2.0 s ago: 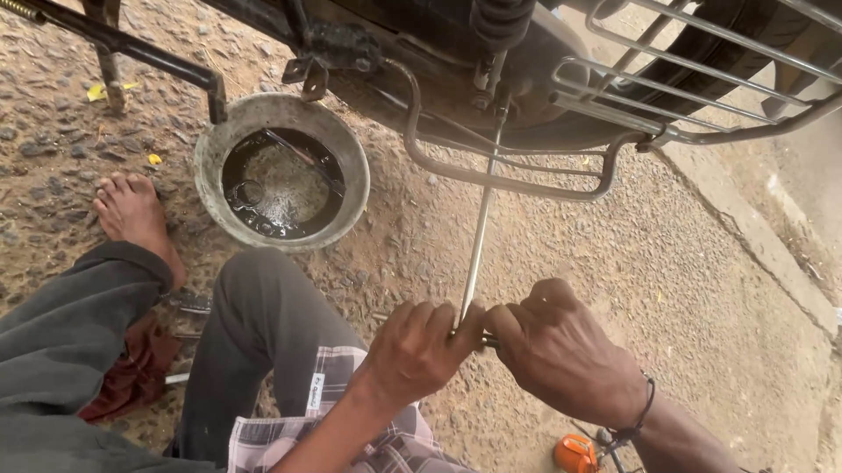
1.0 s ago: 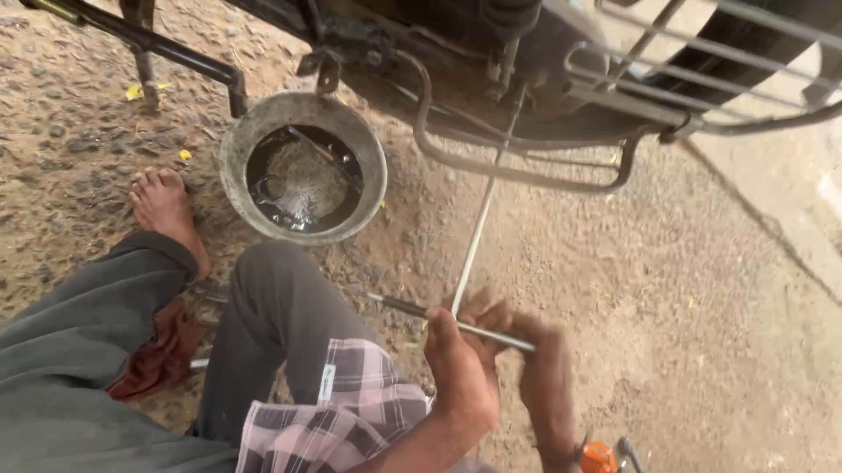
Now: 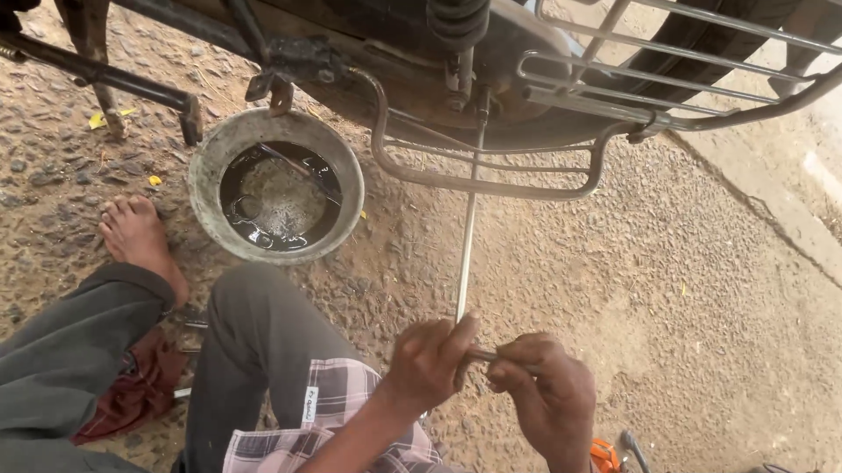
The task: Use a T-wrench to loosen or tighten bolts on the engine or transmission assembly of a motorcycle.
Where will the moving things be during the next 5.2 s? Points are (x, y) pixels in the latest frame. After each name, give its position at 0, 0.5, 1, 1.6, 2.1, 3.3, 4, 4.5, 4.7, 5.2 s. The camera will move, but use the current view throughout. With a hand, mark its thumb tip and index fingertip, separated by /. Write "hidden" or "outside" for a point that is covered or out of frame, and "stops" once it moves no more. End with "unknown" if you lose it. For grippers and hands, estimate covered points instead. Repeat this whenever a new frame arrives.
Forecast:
steel T-handle socket wrench: (468, 243) (446, 242) (452, 234) (462, 236) (446, 230) (456, 233) (453, 244) (442, 241) (456, 245) (486, 255)
left hand: (477, 349)/(477, 319) (430, 324)/(437, 288) (410, 327)/(439, 330) (470, 321)/(464, 306) (396, 306)/(415, 295) (434, 329)/(444, 324) (394, 356)/(426, 388) (432, 340)/(429, 313) (437, 340)/(439, 301) (471, 338)/(511, 351)
right hand: (502, 361)/(508, 355) (504, 293)/(496, 271) (449, 267)/(433, 268) (461, 254)/(443, 254) (441, 266)/(424, 258) (453, 265)/(443, 251) (456, 267)/(444, 255) (443, 261)/(430, 249) (459, 258)/(438, 249) (493, 272)/(478, 265)

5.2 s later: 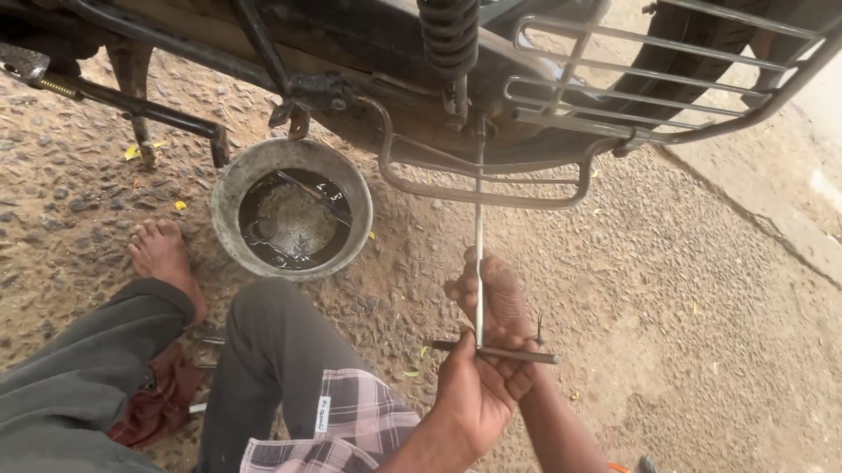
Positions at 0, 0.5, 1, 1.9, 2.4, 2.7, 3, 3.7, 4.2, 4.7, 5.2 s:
steel T-handle socket wrench: (479, 250) (469, 247) (459, 241) (473, 252) (475, 248) (443, 239) (449, 240) (466, 247) (471, 247) (461, 242) (460, 250)
left hand: (467, 330)/(505, 339) (484, 360)/(463, 324) (460, 329)/(471, 300) (443, 331)/(474, 348) (492, 338)/(488, 305) (422, 314)/(440, 288) (403, 306)/(451, 302) (474, 299)/(465, 307) (478, 287)/(484, 297) (453, 264)/(466, 272) (433, 286)/(456, 296)
right hand: (486, 265)/(471, 260) (474, 235)/(462, 236) (476, 245)/(454, 253) (514, 359)/(502, 344) (511, 353)/(500, 333) (519, 306)/(505, 296) (464, 239)/(430, 228) (464, 249)/(457, 247) (479, 234)/(467, 231) (464, 220)/(462, 226) (465, 246)/(451, 247)

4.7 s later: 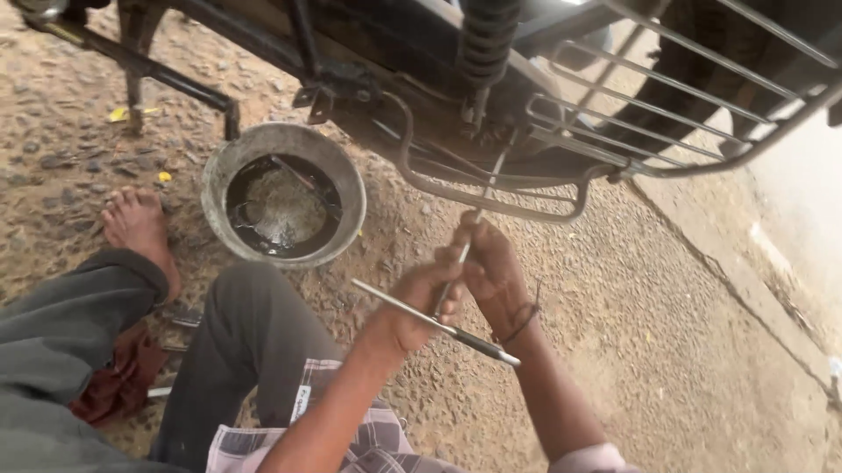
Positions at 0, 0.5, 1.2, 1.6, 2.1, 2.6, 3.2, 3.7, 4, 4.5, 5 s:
steel T-handle socket wrench: (466, 243) (465, 250) (472, 251) (473, 253) (471, 251) (481, 258) (494, 254) (480, 246) (477, 248) (470, 249) (470, 251)
left hand: (460, 263)/(470, 271) (439, 283)/(459, 295) (463, 300)/(475, 299) (463, 300)/(474, 300) (462, 298)/(472, 297) (478, 301)/(495, 301) (398, 274)/(405, 274) (485, 374)/(461, 328) (487, 355)/(480, 319) (427, 341)/(456, 328) (400, 341)/(448, 334)
right hand: (468, 221)/(466, 227) (469, 247)/(455, 247) (482, 240)/(460, 235) (481, 240)/(460, 234) (480, 239)/(458, 231) (490, 242)/(471, 239) (503, 239)/(489, 243) (481, 228)/(472, 246) (475, 222)/(466, 238) (481, 231)/(467, 224) (492, 231)/(476, 227)

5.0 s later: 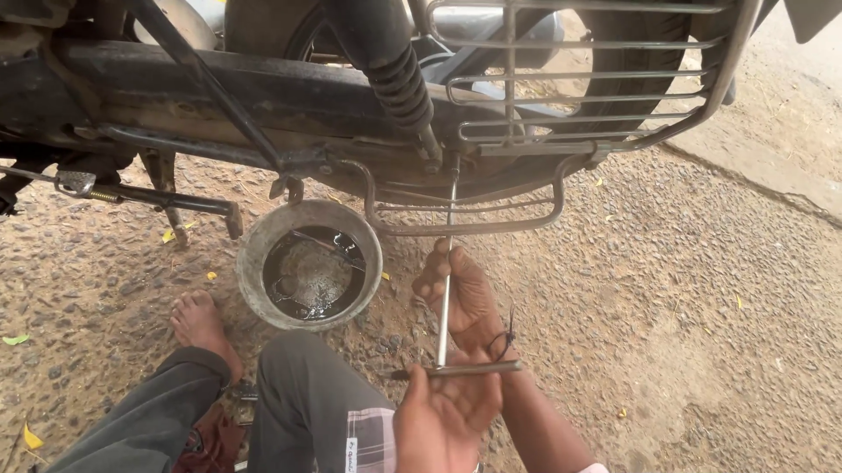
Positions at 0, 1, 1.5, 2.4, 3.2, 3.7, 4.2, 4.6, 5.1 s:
steel T-handle socket wrench: (447, 276) (458, 275) (461, 273) (433, 276) (413, 276) (400, 298) (349, 366) (253, 425) (242, 435)
left hand: (403, 374)/(448, 360) (435, 353)/(483, 359) (474, 378)/(438, 343) (415, 354)/(421, 351) (387, 347)/(390, 339) (380, 377)/(385, 364) (337, 460)/(344, 446) outside outside
right hand: (460, 253)/(443, 253) (457, 238)/(445, 246) (459, 235)/(447, 240) (466, 219)/(456, 219) (450, 163)/(448, 167) (473, 192)/(469, 175) (433, 280)/(430, 281) (365, 275)/(367, 273) (371, 274)/(367, 271)

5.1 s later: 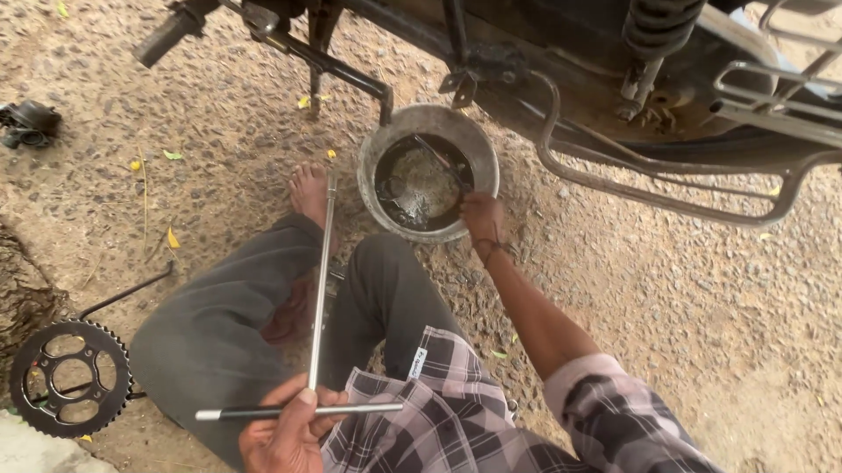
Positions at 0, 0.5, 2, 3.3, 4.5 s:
steel T-handle socket wrench: (321, 305) (412, 285) (531, 252) (533, 239) (530, 236)
left hand: (305, 398)/(310, 384) (397, 352)/(402, 341) (512, 341)/(507, 291) (522, 293)/(522, 303) (520, 291)/(526, 295)
right hand: (464, 203)/(462, 199) (526, 304)/(513, 299) (540, 232)/(519, 232) (543, 223)/(523, 222) (535, 219)/(519, 219)

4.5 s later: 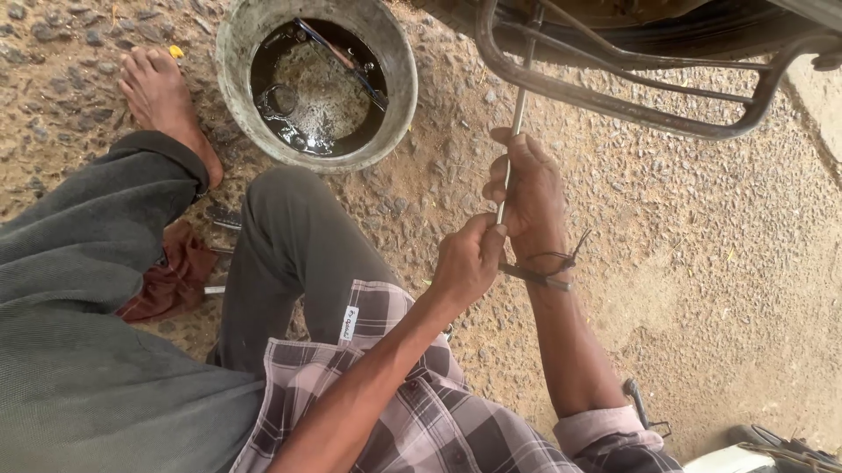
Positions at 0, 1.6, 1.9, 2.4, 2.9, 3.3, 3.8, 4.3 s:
steel T-handle socket wrench: (512, 158) (498, 132) (539, 138) (545, 164) (557, 170) (519, 170) (501, 172) (519, 162)
left hand: (501, 227)/(503, 228) (483, 209)/(490, 208) (503, 210)/(494, 221) (509, 269)/(513, 267) unknown
right hand: (520, 136)/(496, 135) (527, 144)/(499, 135) (592, 285)/(539, 257) (591, 255)/(550, 283) (577, 261)/(533, 296) (590, 304)/(553, 240) (527, 281)/(499, 248) (530, 252)/(506, 259)

